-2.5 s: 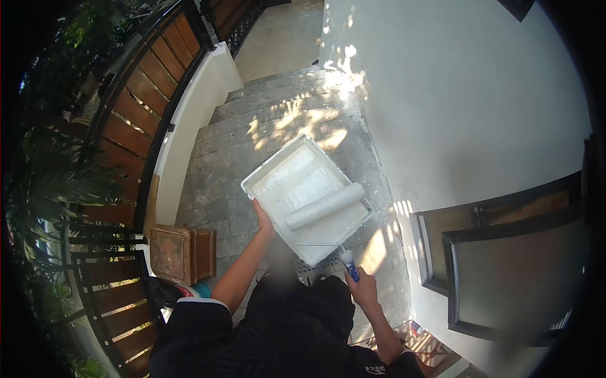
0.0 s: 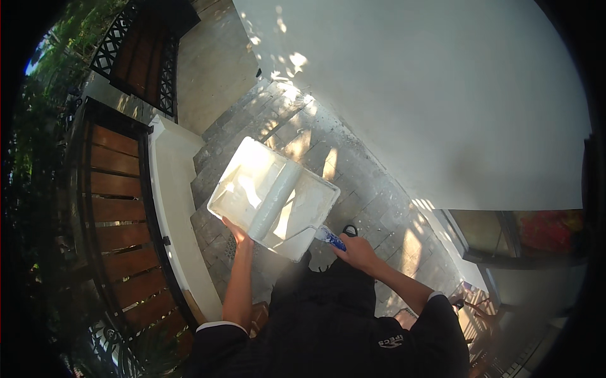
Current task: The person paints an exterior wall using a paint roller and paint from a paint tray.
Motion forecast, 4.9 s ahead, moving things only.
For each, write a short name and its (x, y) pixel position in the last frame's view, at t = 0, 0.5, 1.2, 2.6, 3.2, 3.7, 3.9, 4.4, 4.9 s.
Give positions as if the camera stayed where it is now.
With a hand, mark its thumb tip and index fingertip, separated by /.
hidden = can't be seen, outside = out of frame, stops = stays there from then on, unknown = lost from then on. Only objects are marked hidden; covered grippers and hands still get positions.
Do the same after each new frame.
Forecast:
white paint tray: hidden hidden (329, 175) (340, 183) stops
paint roller with blue handle: (276, 201) (321, 204) (344, 189) (350, 193) (350, 188) (350, 192) (349, 187) (345, 177) (343, 171)
right hand: (334, 249)/(344, 245) (345, 249)/(354, 249) (349, 228)/(354, 232) (345, 225)/(349, 231) (346, 225)/(348, 231) (346, 229)/(349, 235) (342, 225)/(345, 231) (334, 215)/(333, 224) (329, 212)/(327, 220)

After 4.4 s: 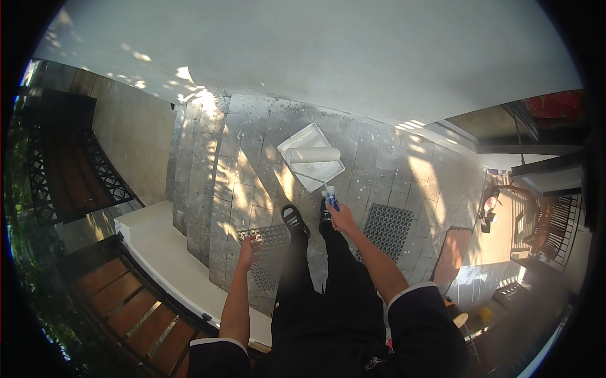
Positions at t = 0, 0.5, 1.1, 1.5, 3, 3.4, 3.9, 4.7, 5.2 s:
paint roller with blue handle: (313, 156) (307, 153) (316, 151) (363, 105) hidden hidden hidden hidden hidden
left hand: (248, 237)/(255, 237) (240, 243)/(247, 243) (236, 239)/(245, 240) (227, 233)/(235, 235) (254, 220)/(263, 223) (220, 215)/(234, 219) (170, 188)/(185, 194) (181, 187)/(195, 194) (178, 188)/(191, 195)
right hand: (329, 205)/(334, 212) (321, 206)/(324, 215) (326, 214)/(330, 220) (354, 197)/(358, 204) (498, 74)/(495, 93) (438, 28)/(439, 47) outside outside outside/(362, 1)

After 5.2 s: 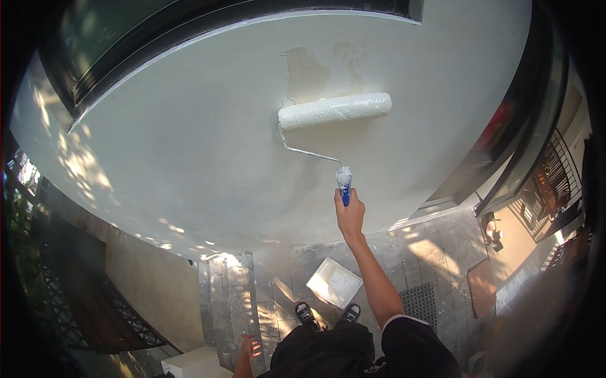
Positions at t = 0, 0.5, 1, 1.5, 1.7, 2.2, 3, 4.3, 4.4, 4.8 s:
paint roller with blue handle: (335, 111) (346, 122) (351, 157) (353, 215) (348, 241) (341, 268) (344, 226) (349, 280) (350, 279) (349, 272)
left hand: (244, 333)/(254, 336) (242, 332)/(253, 335) (246, 330)/(256, 333) (250, 340)/(260, 343) (250, 339)/(260, 341) (288, 360)/(298, 360) (258, 343)/(267, 343) (281, 355)/(291, 354) stops
right hand: (338, 191)/(345, 200) (340, 203)/(344, 211) (348, 231)/(352, 238) (356, 276)/(358, 282) (363, 290)/(367, 295) (366, 302)/(371, 304) (355, 283)/(359, 287) (367, 309)/(374, 310) stops

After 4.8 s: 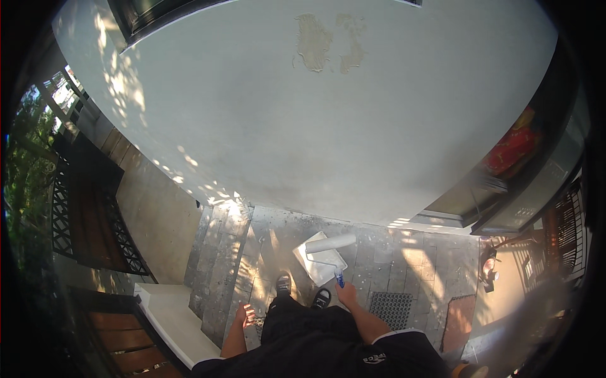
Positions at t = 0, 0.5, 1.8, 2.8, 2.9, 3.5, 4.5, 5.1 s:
paint roller with blue handle: (330, 244) (333, 122) (333, 103) (332, 99) (332, 101) (330, 108) (354, 91) (356, 66)
left hand: (240, 302)/(250, 305) (228, 284)/(236, 289) (209, 270)/(217, 277) (209, 266)/(217, 272) (209, 266)/(217, 272) (210, 270)/(218, 275) (208, 268)/(216, 274) (214, 269)/(222, 275)
right hand: (337, 283)/(342, 288) (323, 193)/(327, 203) (321, 167)/(325, 177) (316, 165)/(321, 176) (316, 168)/(321, 178) (312, 173)/(315, 183) (333, 162)/(337, 169) (341, 144)/(346, 154)

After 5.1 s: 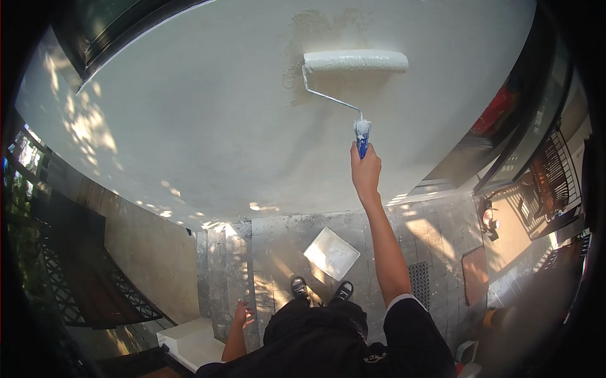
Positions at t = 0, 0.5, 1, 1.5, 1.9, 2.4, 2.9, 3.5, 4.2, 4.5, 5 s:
paint roller with blue handle: (356, 61) (354, 99) (362, 63) (361, 92) (365, 86) (374, 51) (375, 82) (388, 57) (390, 37) (385, 81) (398, 34)
left hand: (240, 300)/(248, 303) (239, 298)/(248, 301) (239, 298)/(247, 301) (238, 296)/(247, 299) (240, 296)/(249, 299) (242, 295)/(250, 298) (241, 294)/(249, 298) (247, 293)/(254, 296) (252, 290)/(259, 293) (251, 298)/(258, 302) (248, 289)/(255, 292)
right hand: (355, 144)/(360, 153) (353, 171)/(357, 179) (358, 143)/(362, 154) (361, 165)/(364, 174) (361, 159)/(365, 169) (370, 134)/(373, 145) (369, 156)/(372, 164) (385, 137)/(388, 146) (391, 121)/(395, 132) (379, 155)/(380, 163) (395, 119)/(397, 131)

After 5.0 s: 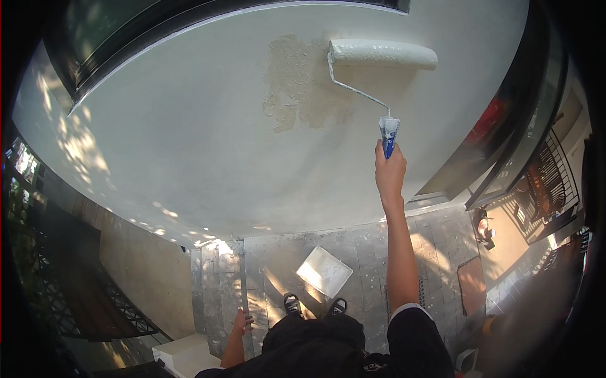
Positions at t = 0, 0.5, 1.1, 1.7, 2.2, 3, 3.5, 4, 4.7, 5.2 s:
paint roller with blue handle: (383, 54) (379, 77) (373, 99) (374, 99) (380, 44) (377, 46) (374, 65) (371, 99) (373, 75) (374, 56)
right hand: (380, 144)/(383, 156) (378, 162)/(382, 171) (368, 176)/(372, 183) (370, 174)/(373, 183) (377, 135)/(381, 147) (377, 137)/(381, 149) (374, 152)/(378, 163) (369, 176)/(373, 185) (369, 158)/(373, 168) (372, 145)/(376, 156)

